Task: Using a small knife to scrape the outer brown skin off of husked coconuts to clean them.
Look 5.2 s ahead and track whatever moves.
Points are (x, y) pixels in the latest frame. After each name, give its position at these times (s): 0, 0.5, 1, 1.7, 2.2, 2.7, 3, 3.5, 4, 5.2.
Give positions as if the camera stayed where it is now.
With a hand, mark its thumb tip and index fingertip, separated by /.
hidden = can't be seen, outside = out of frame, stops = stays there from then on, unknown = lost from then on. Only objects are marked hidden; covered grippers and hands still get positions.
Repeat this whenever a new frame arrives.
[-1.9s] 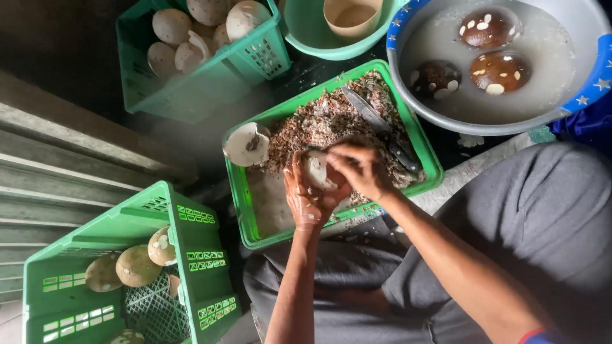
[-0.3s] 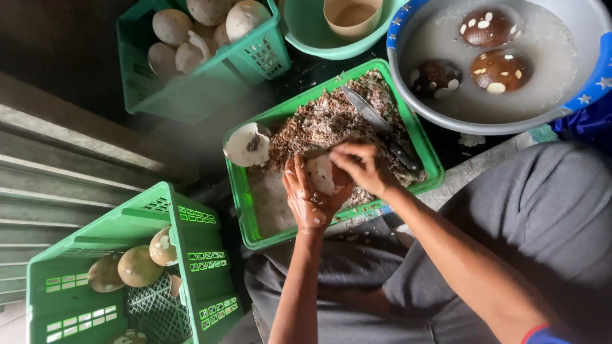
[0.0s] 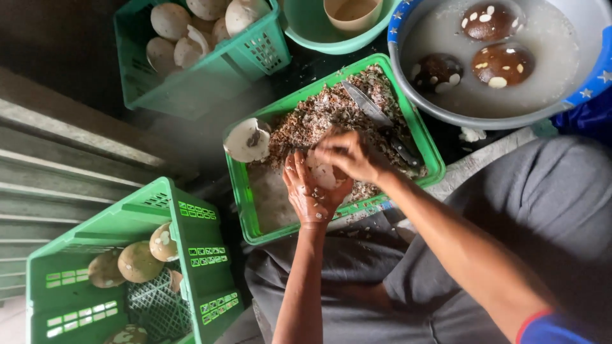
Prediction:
small black peeling knife: (325, 149) (327, 148) (345, 150) (320, 142) (323, 142) (352, 133) (313, 163) (312, 162) (363, 120) (352, 129)
left hand: (354, 183)/(302, 149) (356, 183)/(302, 150) (354, 188)/(305, 144) (352, 190)/(303, 152) (357, 185)/(300, 157) (339, 185)/(303, 141) (350, 186)/(302, 149) (344, 180)/(300, 147) (324, 182)/(298, 143) (346, 189)/(310, 147)
right hand: (316, 152)/(317, 149) (319, 149)/(319, 148) (333, 150)/(332, 150) (322, 150)/(323, 151) (326, 147)/(329, 147) (351, 137)/(349, 139) (330, 156)/(328, 156) (319, 164)/(319, 158) (364, 128)/(361, 131) (382, 149)/(361, 136)

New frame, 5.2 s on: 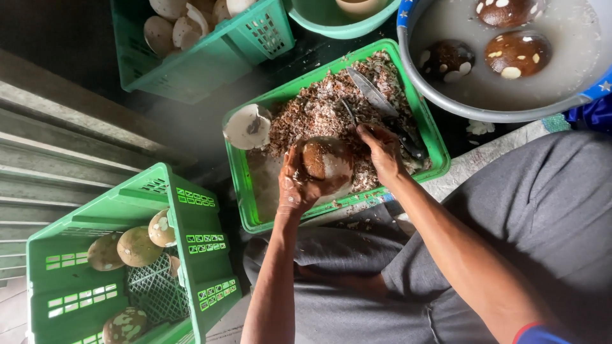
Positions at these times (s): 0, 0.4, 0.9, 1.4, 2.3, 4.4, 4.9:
small black peeling knife: (355, 120) (356, 121) (354, 120) (354, 120) (355, 119) (356, 120) (311, 152)
right hand: (385, 141)/(364, 127) (384, 142)/(367, 126) (382, 135)/(374, 123) (362, 134)/(363, 133) (382, 137)/(363, 128) (377, 137)/(364, 127) (324, 148)/(322, 147)

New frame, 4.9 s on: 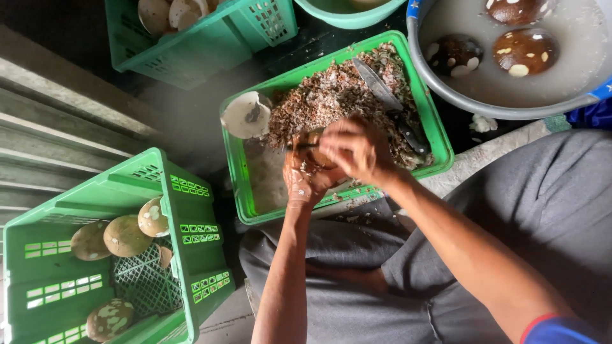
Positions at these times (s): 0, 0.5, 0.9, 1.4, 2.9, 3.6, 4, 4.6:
small black peeling knife: (312, 146) (305, 158) (319, 135) (319, 142) (318, 130) (312, 145) (332, 135) (335, 122)
left hand: (348, 168)/(311, 134) (353, 169)/(324, 144) (354, 168)/(319, 141) (356, 167)/(317, 140) (359, 168)/(313, 138) (354, 170)/(314, 140) (362, 167)/(310, 141) (359, 162)/(309, 141)
right hand: (324, 143)/(322, 142) (319, 148)/(318, 148) (325, 145)/(324, 141) (326, 145)/(324, 143) (316, 135)/(314, 132) (323, 152)/(324, 149) (334, 138)/(335, 135) (332, 139)/(334, 134)

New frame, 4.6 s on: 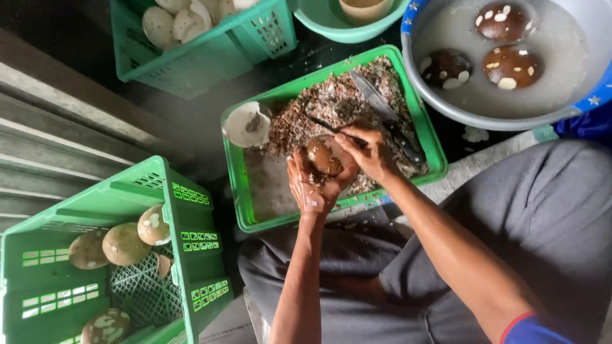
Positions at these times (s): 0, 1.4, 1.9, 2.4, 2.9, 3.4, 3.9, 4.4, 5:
small black peeling knife: (333, 130) (333, 131) (341, 133) (315, 145) (330, 140) (359, 127) (360, 132) (315, 146) (328, 140)
left hand: (356, 169)/(308, 148) (358, 179)/(308, 143) (354, 178)/(305, 138) (356, 170)/(309, 139) (356, 171)/(306, 138) (357, 179)/(303, 130) (349, 187)/(314, 135) (354, 177)/(312, 135) (360, 181)/(316, 142)
right hand: (329, 147)/(332, 142) (338, 138)/(336, 136) (339, 143)/(340, 136) (324, 141)/(327, 142) (335, 141)/(333, 136) (361, 135)/(359, 136) (363, 137)/(361, 137) (324, 151)/(324, 149) (333, 146)/(332, 144)

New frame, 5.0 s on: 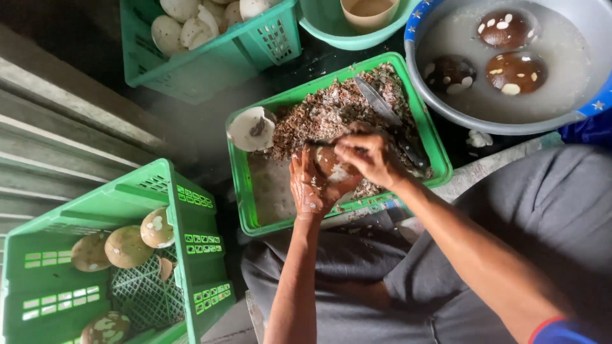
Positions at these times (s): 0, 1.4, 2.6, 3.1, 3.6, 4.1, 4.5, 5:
small black peeling knife: (329, 144) (365, 121) hidden hidden hidden hidden hidden (368, 133)
left hand: (360, 185)/(317, 146) (353, 190)/(311, 139) (348, 129)/(335, 136) (348, 139)/(345, 144) (356, 147)/(353, 149) (354, 145)/(350, 147) (350, 135)/(346, 138) (349, 185)/(324, 130)
right hand: (333, 151)/(333, 149) (368, 129)/(368, 129) (349, 146)/(350, 120) (358, 134)/(363, 128) (361, 137)/(369, 131) (390, 119)/(389, 115) (358, 157)/(349, 136) (368, 132)/(365, 132)

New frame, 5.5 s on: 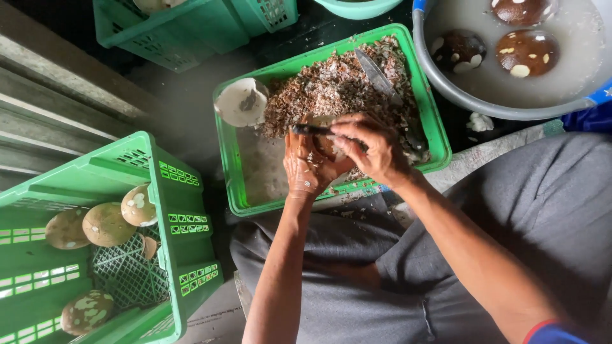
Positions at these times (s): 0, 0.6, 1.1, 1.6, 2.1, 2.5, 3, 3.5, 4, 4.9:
partly peeled coconut: (328, 148) (331, 150) (335, 145) (334, 139) (334, 139) (334, 140) (334, 134) (340, 138) (342, 143) (343, 135)
small black peeling knife: (318, 130) (321, 119) (336, 114) (334, 117) (327, 109) (342, 114) (349, 113) (318, 111) (326, 110) (337, 112)
left hand: (358, 157)/(321, 126) (358, 153)/(309, 121) (345, 152)/(310, 118) (336, 146)/(308, 115) (344, 150)/(308, 114) (350, 150)/(305, 114) (352, 152)/(305, 116) (361, 160)/(315, 118) (359, 160)/(313, 115) (359, 159)/(315, 112)
right hand: (339, 135)/(336, 129) (328, 123)/(328, 119) (335, 119)/(334, 117) (335, 120)/(336, 117) (334, 115)/(334, 114) (341, 117)/(340, 117) (354, 118)/(351, 112) (325, 119)/(320, 116) (326, 114)/(326, 111) (339, 120)/(337, 115)

